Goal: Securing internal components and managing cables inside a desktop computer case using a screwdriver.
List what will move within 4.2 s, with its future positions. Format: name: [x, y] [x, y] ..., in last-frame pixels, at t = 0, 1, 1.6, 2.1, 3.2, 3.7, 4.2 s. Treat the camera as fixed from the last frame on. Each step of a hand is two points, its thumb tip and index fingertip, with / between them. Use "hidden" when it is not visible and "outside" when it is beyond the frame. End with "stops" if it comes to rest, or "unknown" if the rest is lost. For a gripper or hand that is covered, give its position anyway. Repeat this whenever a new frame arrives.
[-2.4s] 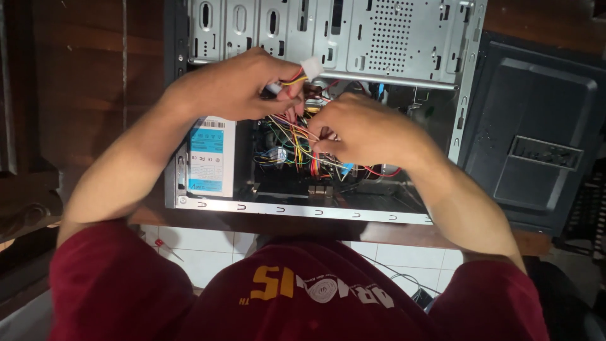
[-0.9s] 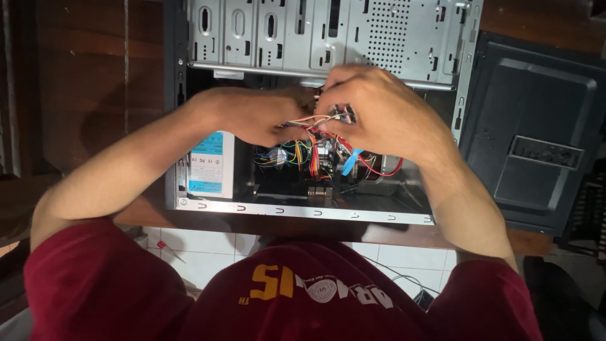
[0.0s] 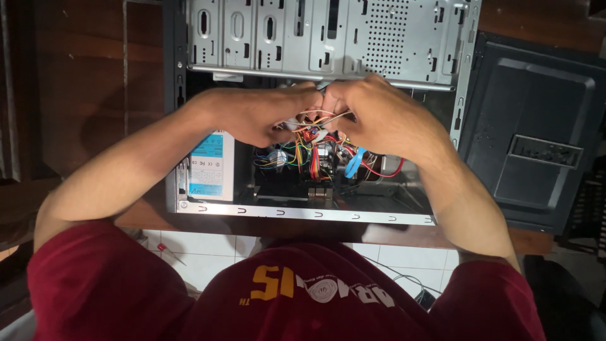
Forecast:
thin white wires: [320, 116] [314, 110] [326, 108] [322, 100] [319, 104] [303, 93] [303, 93]
left hand: [290, 136]/[310, 120] [307, 145]/[300, 133] [295, 136]/[297, 125] [288, 150]/[294, 149] [268, 128]/[272, 140] [282, 126]/[289, 124] [276, 132]/[292, 108]
right hand: [334, 126]/[331, 123] [328, 122]/[322, 114] [330, 118]/[328, 113] [330, 116]/[327, 109] [352, 120]/[330, 99] [336, 122]/[320, 97] [317, 163]/[321, 153]

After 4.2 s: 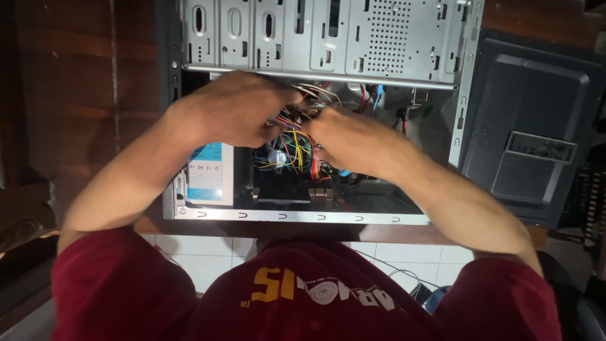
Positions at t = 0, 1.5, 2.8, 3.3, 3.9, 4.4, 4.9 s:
multicolored power cable bundle: [299, 136] [296, 140] [290, 135] [301, 136] [304, 146] [305, 155] [301, 144]
left hand: [274, 134]/[290, 109] [291, 153]/[264, 147] [273, 140]/[279, 134] [276, 135]/[280, 133] [286, 136]/[284, 137] [299, 145]/[291, 144] [298, 147]/[288, 136]
right hand: [316, 165]/[320, 154] [310, 147]/[313, 154] [299, 170]/[304, 168] [318, 161]/[328, 157] [313, 162]/[329, 164] [320, 162]/[330, 170] [325, 168]/[328, 179]

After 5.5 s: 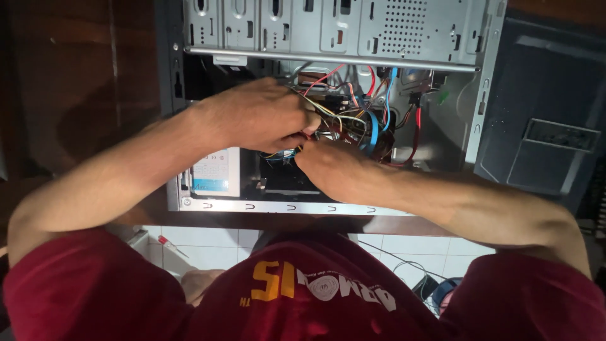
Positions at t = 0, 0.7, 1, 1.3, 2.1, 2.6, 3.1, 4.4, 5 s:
multicolored power cable bundle: [311, 135] [314, 142] [313, 142] [322, 142] stops
thin white wires: [327, 112] [324, 89] [321, 93] [334, 93] [337, 92] [334, 97] stops
left hand: [301, 142]/[294, 133] [300, 139]/[306, 126] [301, 149]/[307, 115] [314, 159]/[314, 108] [315, 154]/[341, 88] [300, 150]/[339, 101] [302, 141]/[337, 103] [305, 127]/[318, 116] [301, 131]/[321, 119]
right hand: [314, 172]/[325, 178] [406, 133]/[395, 129] [394, 184]/[386, 183] [390, 184]/[385, 195] [383, 181]/[375, 172] [383, 179]/[382, 191] [390, 176]/[358, 171] [380, 153]/[394, 155] [400, 151]/[386, 132]

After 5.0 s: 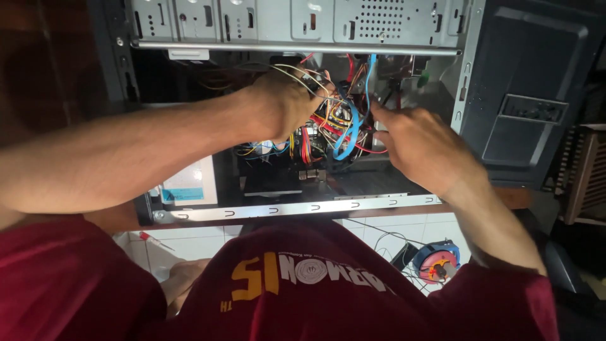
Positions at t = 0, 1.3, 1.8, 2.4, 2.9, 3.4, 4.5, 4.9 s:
multicolored power cable bundle: [306, 134] [303, 129] [303, 129] [316, 136] [304, 135] [307, 125] [302, 130] [294, 125]
thin white wires: [312, 83] [315, 75] [313, 77] [299, 86] [329, 102] [341, 97] [338, 111] [335, 130]
left hand: [279, 122]/[299, 107] [274, 128]/[311, 94] [276, 135]/[317, 91] [289, 134]/[293, 135] [304, 120]/[282, 118] [329, 89]/[314, 77] [339, 90]/[319, 104] [328, 82]/[324, 94]
right hand: [384, 140]/[369, 121] [366, 140]/[365, 136] [380, 144]/[374, 132] [360, 60]/[362, 62] [378, 42]/[373, 46] [568, 50]/[543, 35] [519, 120]/[484, 120] [474, 117]/[453, 125]

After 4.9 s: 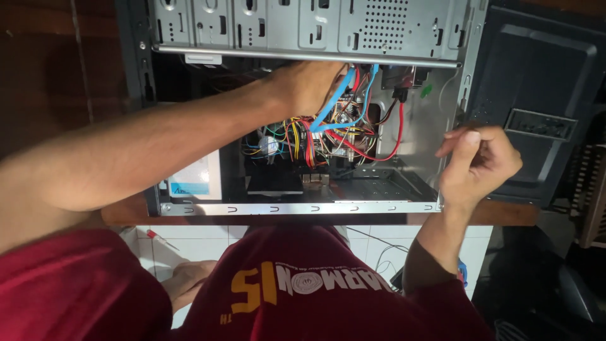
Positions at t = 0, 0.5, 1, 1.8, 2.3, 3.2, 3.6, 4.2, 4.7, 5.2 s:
multicolored power cable bundle: [303, 134] [305, 133] [304, 129] [304, 129] [305, 128] [309, 141] [308, 142] [310, 143] [314, 139] [312, 148]
thin white wires: [337, 138] [337, 138] [337, 138] [337, 138] [337, 138] hidden hidden [339, 129] [334, 124] [330, 132]
left hand: [337, 95]/[333, 107] [349, 82]/[337, 92] [352, 72]/[342, 82] [350, 78]/[341, 87] [350, 83]/[343, 91] [317, 104]/[316, 123] [305, 100]/[309, 118] [308, 105]/[304, 125] [283, 103]/[301, 113] [306, 129]/[301, 118]
right hand: [473, 133]/[454, 140] [460, 128]/[445, 143] [458, 127]/[442, 141] [457, 125]/[442, 140] [458, 124]/[443, 138] [446, 121]/[433, 137] [407, 131]/[409, 128] [378, 159]/[378, 153] [378, 157]/[381, 159] [358, 171]/[368, 177]

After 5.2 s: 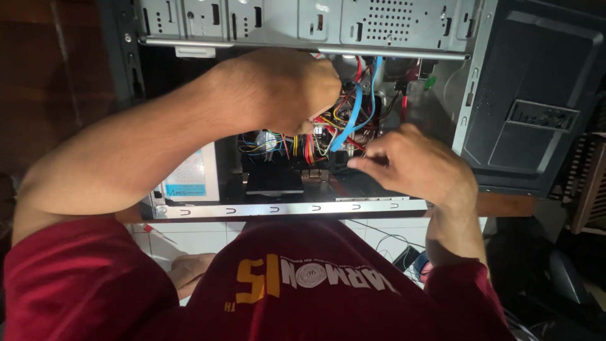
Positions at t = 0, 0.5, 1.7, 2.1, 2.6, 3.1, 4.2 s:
multicolored power cable bundle: [305, 144] [304, 162] stops
thin white wires: [324, 127] [315, 137] [303, 160] [303, 161] [308, 165] [313, 148] [306, 142]
left hand: [298, 123]/[292, 112] [280, 137]/[283, 136] [271, 141]/[276, 154] [273, 143]/[277, 155] [281, 155]/[286, 156] [291, 155]/[279, 143] [277, 149]/[282, 144]
right hand: [353, 166]/[364, 172] [344, 178]/[334, 149] [328, 173]/[328, 152] [330, 172]/[340, 174] [336, 171]/[339, 175] [337, 168]/[355, 174] [328, 181]/[323, 176]

